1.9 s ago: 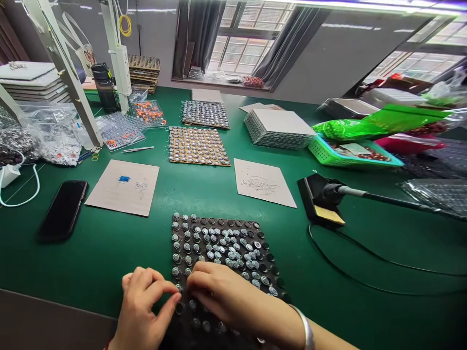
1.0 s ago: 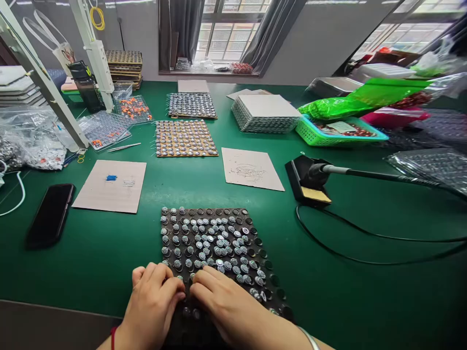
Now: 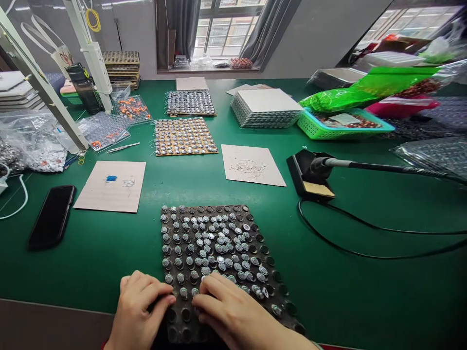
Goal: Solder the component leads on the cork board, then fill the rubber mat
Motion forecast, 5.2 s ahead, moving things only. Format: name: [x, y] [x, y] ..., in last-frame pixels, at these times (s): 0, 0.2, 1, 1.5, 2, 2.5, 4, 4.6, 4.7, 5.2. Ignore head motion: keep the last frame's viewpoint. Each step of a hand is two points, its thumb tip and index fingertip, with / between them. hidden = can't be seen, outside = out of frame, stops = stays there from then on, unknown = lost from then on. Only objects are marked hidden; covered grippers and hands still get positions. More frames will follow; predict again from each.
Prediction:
small round metal component: hidden hidden [207, 309] [191, 310] [197, 310] [203, 308] [203, 308] [203, 308] [203, 308] hidden
small round metal component: hidden hidden [186, 303] [171, 309] [183, 310] [186, 308] [186, 308] [186, 308] hidden hidden
left hand: [165, 292]/[171, 294] [167, 292]/[171, 290] [180, 293]/[188, 303] [165, 306]/[175, 312] [172, 312]/[179, 313] [183, 295]/[196, 296] [164, 338]/[167, 330] [177, 325]/[183, 322] [188, 309]/[198, 309] [220, 283]/[222, 287]
right hand: [208, 306]/[199, 311] [223, 291]/[212, 297] [223, 317]/[214, 319] [207, 318]/[191, 323] [201, 308]/[194, 302] [243, 287]/[230, 292] [195, 342]/[184, 336] [229, 315]/[221, 311] [250, 293]/[238, 293] [247, 287]/[241, 290]

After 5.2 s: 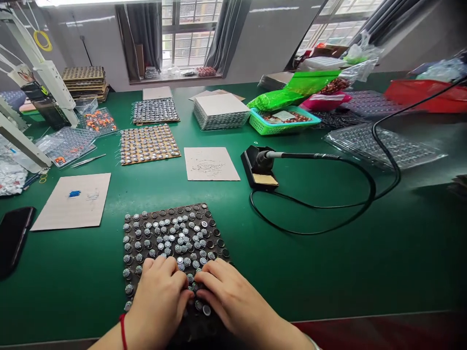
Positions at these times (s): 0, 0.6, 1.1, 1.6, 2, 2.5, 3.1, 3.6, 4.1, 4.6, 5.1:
left hand: [182, 288]/[184, 292] [181, 298]/[184, 303] [177, 311]/[178, 312] [148, 337]/[154, 342] [162, 329]/[170, 330] [174, 322]/[185, 322] [190, 288]/[198, 292] [194, 303]/[200, 307] [208, 284]/[213, 288] [205, 291]/[212, 295] [173, 324]/[180, 334]
right hand: [206, 287]/[199, 291] [207, 290]/[206, 296] [200, 338]/[196, 345] [182, 333]/[176, 338] [222, 304]/[211, 308] [217, 310]/[210, 321] [229, 305]/[219, 306] [228, 289]/[220, 284] [234, 280]/[226, 288] [244, 283]/[234, 281] [234, 282]/[227, 282]

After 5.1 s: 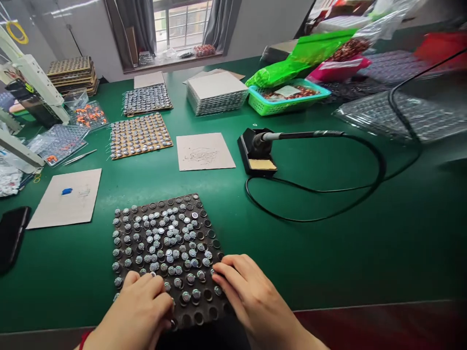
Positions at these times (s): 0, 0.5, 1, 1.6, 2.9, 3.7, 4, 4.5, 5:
left hand: [159, 315]/[166, 324] [170, 310]/[178, 316] [186, 264]/[191, 269] [187, 260]/[191, 266] [197, 258]/[202, 260] [189, 237]/[192, 241] [183, 243]/[188, 246] [186, 243]/[193, 248] [174, 245]/[175, 248]
right hand: [220, 273]/[213, 274] [223, 269]/[214, 269] [224, 287]/[214, 292] [217, 255]/[202, 260] [223, 252]/[222, 256] [217, 239]/[208, 242] [201, 248]/[195, 249] [204, 244]/[198, 251] [197, 251]/[192, 260]

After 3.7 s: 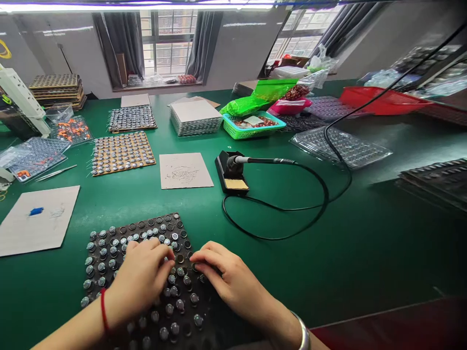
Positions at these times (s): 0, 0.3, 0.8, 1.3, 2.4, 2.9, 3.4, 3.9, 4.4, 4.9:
small round metal component: hidden hidden hidden hidden [205, 299] [211, 315] stops
left hand: [170, 263]/[174, 267] [164, 269]/[170, 273] [168, 269]/[174, 274] [154, 272]/[155, 275] [153, 262]/[155, 267] [150, 284]/[151, 285] outside [176, 310]/[177, 310] [142, 281]/[144, 282] outside
right hand: [198, 263]/[189, 267] [182, 274]/[176, 275] [186, 270]/[180, 278] [178, 277]/[173, 289] [210, 302]/[202, 311] [165, 274]/[156, 284] [217, 327]/[212, 333] [199, 299]/[193, 307] [160, 285]/[156, 287] [198, 346]/outside

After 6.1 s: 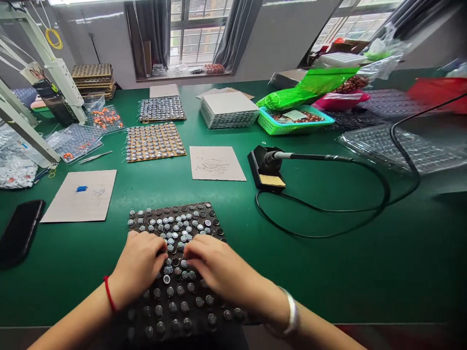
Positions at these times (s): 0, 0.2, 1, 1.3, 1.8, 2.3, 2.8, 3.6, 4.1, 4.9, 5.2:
small round metal component: [184, 257] [230, 240] hidden hidden [227, 247] [227, 247] [227, 247] [227, 247] [227, 247] hidden hidden
left hand: [162, 252]/[164, 256] [162, 249]/[166, 253] [162, 252]/[164, 256] [169, 264]/[174, 271] [194, 319]/[197, 320] [179, 246]/[180, 244] [175, 255]/[173, 257] [165, 261]/[166, 263] [152, 252]/[150, 255] [155, 214]/[152, 214] [159, 210]/[155, 209]
right hand: [195, 260]/[190, 264] [230, 242]/[228, 247] [181, 249]/[176, 250] [190, 249]/[186, 255] [224, 229]/[220, 232] [189, 248]/[185, 248] [190, 248]/[191, 250] [224, 236]/[223, 239] [176, 273]/[168, 276] [167, 219]/[162, 218] [167, 215]/[165, 211]

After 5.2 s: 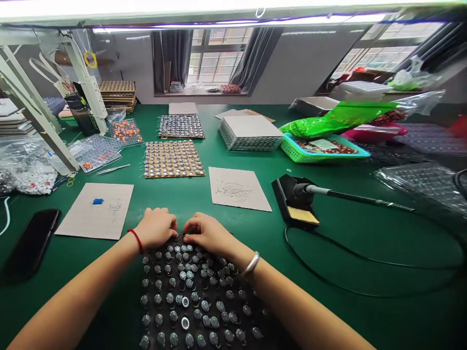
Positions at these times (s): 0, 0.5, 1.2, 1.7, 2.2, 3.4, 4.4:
left hand: [176, 232]/[172, 230] [183, 301]/[183, 308] [187, 302]/[179, 308] [183, 266]/[182, 272] [183, 264]/[189, 268] [191, 235]/[191, 232] [209, 223]/[202, 223]
right hand: [185, 239]/[183, 234] [200, 295]/[195, 304] [207, 289]/[202, 298] [211, 304]/[210, 319] [214, 324]/[210, 329] [210, 245]/[208, 245] [217, 231]/[217, 229]

